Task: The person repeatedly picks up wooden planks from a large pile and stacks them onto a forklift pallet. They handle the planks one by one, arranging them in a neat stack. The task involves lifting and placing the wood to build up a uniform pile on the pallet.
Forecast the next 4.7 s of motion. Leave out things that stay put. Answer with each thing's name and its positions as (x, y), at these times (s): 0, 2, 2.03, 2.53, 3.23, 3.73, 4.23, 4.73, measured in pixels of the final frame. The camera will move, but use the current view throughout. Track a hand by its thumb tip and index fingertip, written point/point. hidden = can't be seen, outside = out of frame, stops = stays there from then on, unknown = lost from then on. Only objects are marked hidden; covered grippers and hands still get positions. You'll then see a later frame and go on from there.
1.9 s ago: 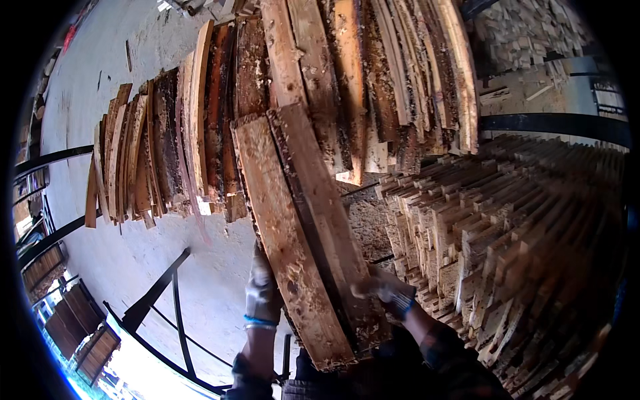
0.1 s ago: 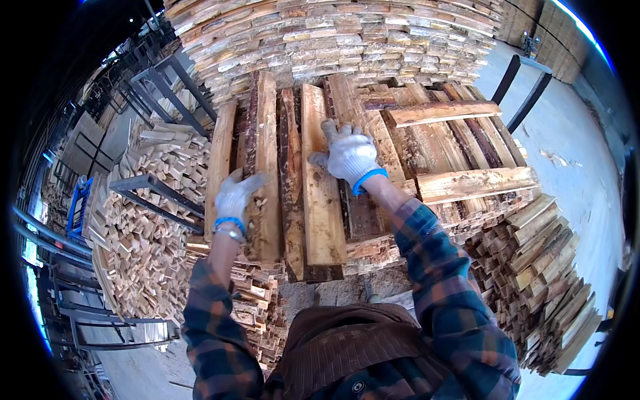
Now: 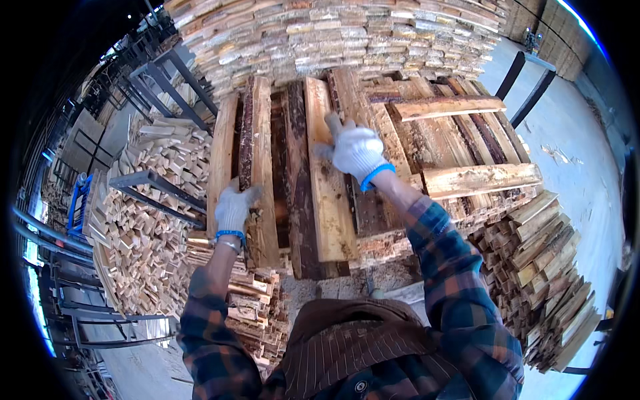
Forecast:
pale yellow plank: (222, 160) (230, 164) (229, 162) (229, 156) (241, 160) stops
reddish tan plank: hidden (407, 144) (407, 144) (407, 144) (407, 144) (412, 142) (401, 152) (393, 144)
left hand: (265, 178)/(248, 174) (231, 176)/(217, 177) (231, 177)/(217, 177) (229, 176)/(215, 174) (231, 166)/(216, 160) (209, 169)/(216, 166) (216, 161)/(209, 165) (215, 161)/(209, 161)
right hand: (317, 149)/(337, 118) (351, 147)/(377, 117) (345, 148)/(370, 117) (354, 141)/(367, 125) (355, 140)/(373, 120) (401, 153)/(417, 120) (397, 153)/(411, 137) (392, 134)/(393, 123)

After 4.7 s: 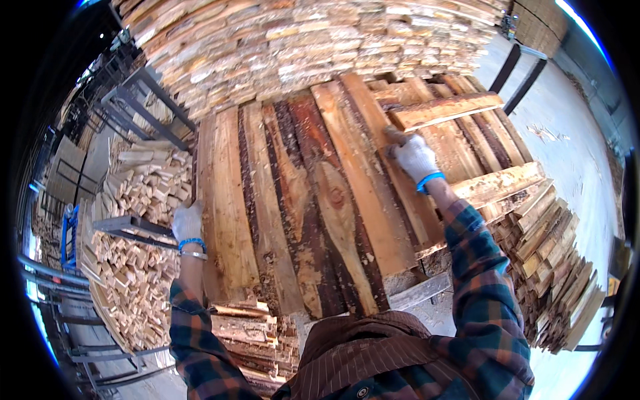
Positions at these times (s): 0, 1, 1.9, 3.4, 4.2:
left hand: (196, 202)/(190, 201) (313, 312)/(292, 278) (250, 238)/(230, 236) (280, 388)/(288, 385) (276, 380)/(279, 378)
right hand: (389, 148)/(388, 135) (342, 315)/(326, 289) (394, 268)/(389, 226) (279, 341)/(284, 343) (276, 345)/(279, 346)

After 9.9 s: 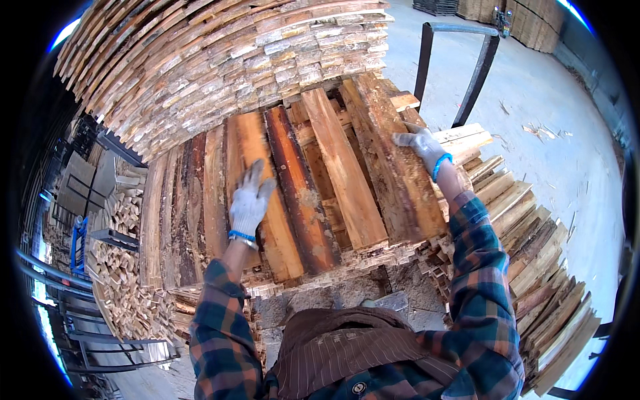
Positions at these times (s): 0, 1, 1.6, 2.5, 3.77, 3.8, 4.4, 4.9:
left hand: (271, 182)/(262, 163) (233, 210)/(215, 194) (324, 266)/(307, 227) (313, 319)/(310, 298) (231, 350)/(237, 345) stops
right hand: (395, 136)/(396, 128) (365, 144)/(383, 115) (402, 127)/(409, 121) (333, 289)/(323, 269) (234, 326)/(237, 325) (234, 327)/(237, 326) (247, 318)/(242, 325) (236, 320)/(237, 325)

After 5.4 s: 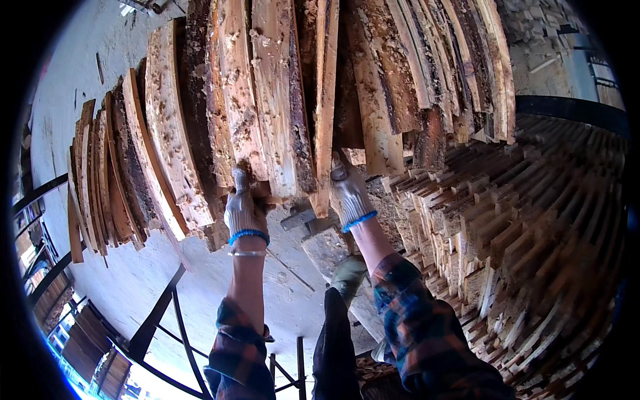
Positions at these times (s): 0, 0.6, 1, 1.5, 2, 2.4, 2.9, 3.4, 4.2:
bundle of sawdust-covered planks: (278, 100) (278, 112) (295, 117) (298, 128) (316, 168) (321, 186) (338, 218) (327, 294) hidden
left hand: (230, 177)/(250, 185) (246, 187)/(264, 186) (236, 209)/(260, 207) (249, 187)/(262, 192) (274, 263)/(292, 243) (274, 235)/(281, 223) (302, 265)/(287, 245) outside/(317, 368) unknown
right hand: (328, 156)/(323, 150) (324, 175)/(324, 168) (363, 174)/(352, 171) (358, 181)/(347, 172) (393, 231)/(379, 221) (398, 240)/(382, 226) (392, 218)/(381, 207) (429, 384)/(423, 348) unknown

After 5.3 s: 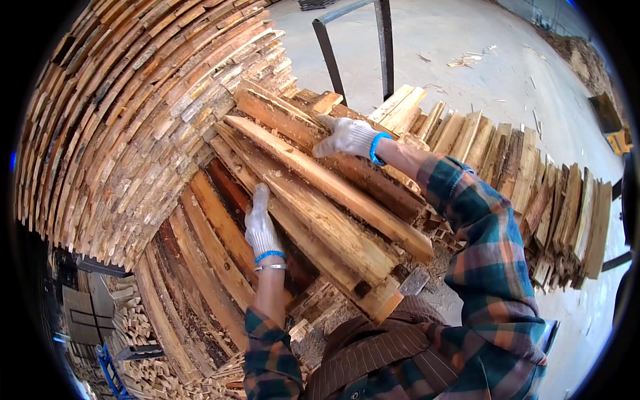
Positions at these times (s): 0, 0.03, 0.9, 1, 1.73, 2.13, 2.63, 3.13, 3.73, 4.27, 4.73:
bundle of sawdust-covered planks: (320, 195) (318, 195) (336, 196) (332, 199) (331, 186) (345, 161) (345, 161) (345, 161) (349, 178) (325, 194) (323, 190)
pale flat plank: (310, 205) (307, 205) (334, 170) (340, 174) (336, 176) (160, 264) (139, 292) (145, 266) (150, 283) stops
left hand: (253, 195)/(257, 193) (256, 196)/(256, 193) (269, 180)/(266, 178) (263, 185)/(263, 180) (245, 232)/(229, 227) (226, 289)/(215, 271) (169, 332)/(157, 338) (164, 334)/(153, 340) (164, 314)/(165, 300) (359, 278)/(354, 279) (335, 256)/(314, 251)
right hand: (316, 158)/(319, 123) (316, 158)/(319, 126) (359, 131)/(364, 121) (352, 142)/(354, 116) (306, 156)/(318, 142) (242, 186)/(239, 172) (176, 264)/(161, 255) (167, 267)/(165, 258) (287, 193)/(297, 160) (299, 244)/(306, 184) (307, 207)/(310, 175)

